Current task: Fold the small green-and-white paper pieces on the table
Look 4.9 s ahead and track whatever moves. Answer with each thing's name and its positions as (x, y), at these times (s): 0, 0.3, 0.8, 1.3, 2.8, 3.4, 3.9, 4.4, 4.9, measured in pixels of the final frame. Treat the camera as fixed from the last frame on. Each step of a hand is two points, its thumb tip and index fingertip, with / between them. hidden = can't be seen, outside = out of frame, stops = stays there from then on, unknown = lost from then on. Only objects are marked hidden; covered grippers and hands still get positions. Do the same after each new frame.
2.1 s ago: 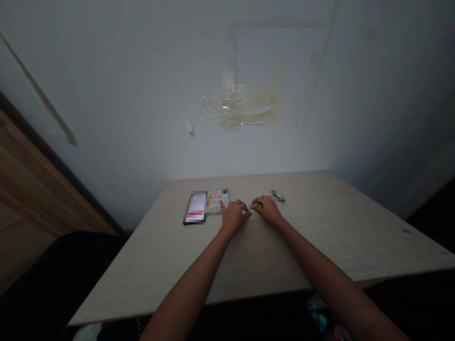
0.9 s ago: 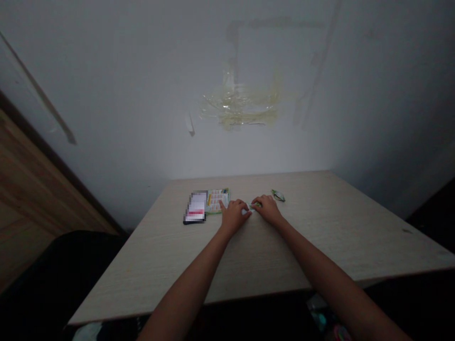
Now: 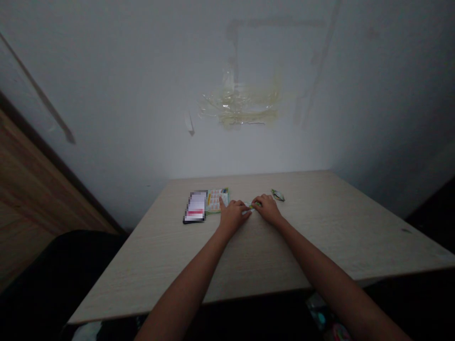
right hand: (253, 204)/(253, 204) (254, 204)/(253, 204) (257, 210)/(255, 210) (256, 210)/(255, 211) (262, 204)/(263, 205) (260, 207)/(260, 207) (259, 205)/(260, 206) (257, 208)/(260, 207) (255, 209)/(261, 206)

